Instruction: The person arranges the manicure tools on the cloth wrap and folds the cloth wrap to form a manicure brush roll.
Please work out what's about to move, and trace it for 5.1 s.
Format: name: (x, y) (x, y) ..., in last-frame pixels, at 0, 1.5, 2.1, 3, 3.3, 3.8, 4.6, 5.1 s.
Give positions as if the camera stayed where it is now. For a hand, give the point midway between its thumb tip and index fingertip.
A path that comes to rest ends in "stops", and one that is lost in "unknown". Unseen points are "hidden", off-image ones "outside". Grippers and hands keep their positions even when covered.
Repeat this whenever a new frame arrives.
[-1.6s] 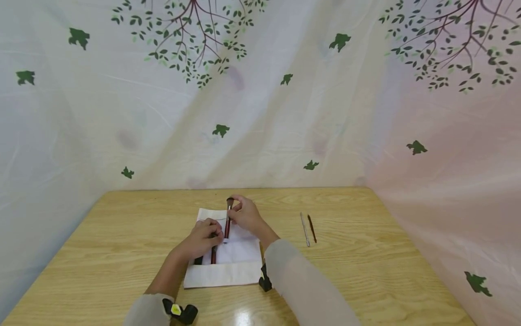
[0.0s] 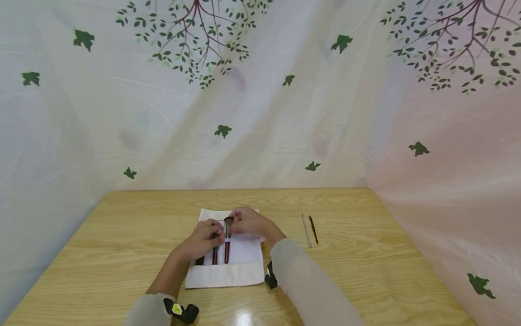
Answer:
left hand: (224, 240) (224, 239) (224, 238) (235, 238) stops
right hand: (229, 226) (229, 232) (235, 223) (285, 207) (297, 209) (304, 217) (299, 223) (297, 222)

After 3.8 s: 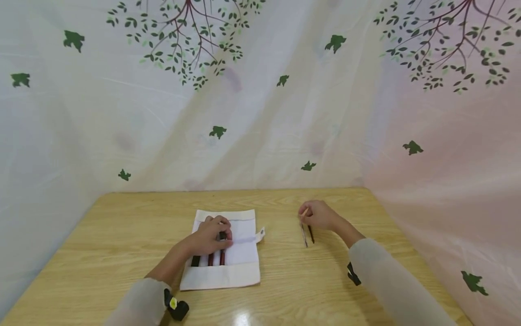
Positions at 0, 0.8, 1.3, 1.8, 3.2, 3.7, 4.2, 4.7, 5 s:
thin silver cuticle pusher: (303, 231) (301, 233) (298, 230) (294, 230) (275, 207) (259, 203) (243, 216) (235, 220) (235, 225)
right hand: (300, 217) (295, 223) (293, 223) (288, 222) (278, 200) (261, 197) (245, 204) (236, 209) (235, 209)

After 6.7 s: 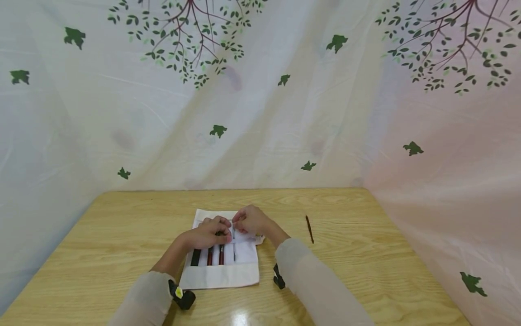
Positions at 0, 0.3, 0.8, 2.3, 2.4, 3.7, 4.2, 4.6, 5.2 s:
right hand: (234, 224) (235, 226) (236, 226) (236, 231) (236, 230) (299, 216) (310, 219) stops

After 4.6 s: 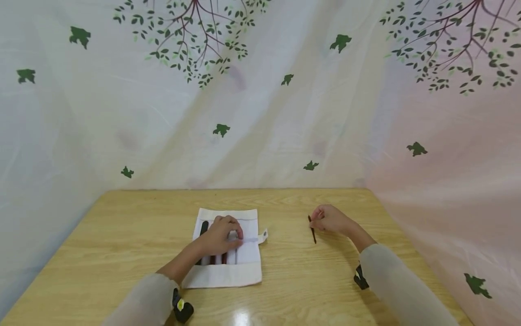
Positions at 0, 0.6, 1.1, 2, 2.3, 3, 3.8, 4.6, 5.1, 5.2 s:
thin dark red nail brush: (313, 229) (312, 229) (314, 229) (308, 227) (300, 224) (269, 213) (247, 218) (246, 225) (244, 238) (245, 240)
right hand: (312, 222) (309, 220) (309, 220) (303, 219) (296, 217) (267, 205) (249, 208) (247, 213) (246, 220) (246, 222)

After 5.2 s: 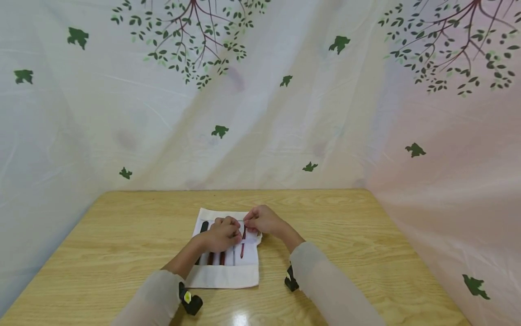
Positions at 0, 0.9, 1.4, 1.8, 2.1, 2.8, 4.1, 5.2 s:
large fluffy brush with red handle: (223, 254) (223, 254) (223, 254) (223, 254) (223, 254) (223, 254) (226, 248) (237, 248)
thin silver cuticle pusher: (234, 250) (234, 250) (234, 250) (234, 250) (234, 250) (234, 250) (236, 249) (245, 244)
left hand: (241, 239) (241, 239) (241, 240) (241, 240) (241, 240) (227, 220) (216, 223) (213, 233)
right hand: (245, 223) (245, 230) (245, 231) (246, 229) (250, 234) (246, 244) (246, 268) (264, 254)

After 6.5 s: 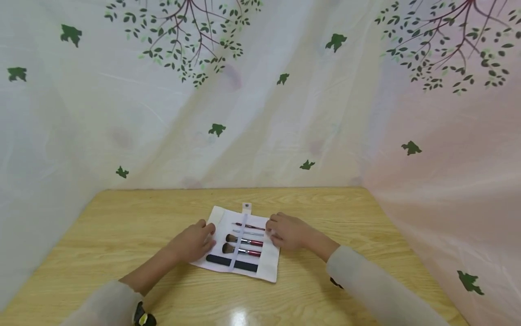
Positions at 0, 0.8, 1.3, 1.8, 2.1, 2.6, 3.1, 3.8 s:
white cloth wrap: (239, 244) (239, 244) (245, 243) (251, 244) (254, 248) (255, 248) (255, 247) (254, 239)
large fluffy brush with red handle: (244, 241) (244, 241) (249, 241) (257, 242) (260, 245) stops
thin silver cuticle pusher: (248, 233) (247, 233) (251, 233) (257, 234) stops
thin dark red nail brush: (249, 226) (249, 227) (251, 226) (256, 226) (259, 229) stops
left hand: (214, 238) (217, 237) (220, 245) (224, 249) (224, 253) (224, 262) (223, 272) (225, 253)
right hand: (270, 235) (263, 252) (272, 246) (279, 244) (283, 248) (285, 264) (293, 268) (290, 251)

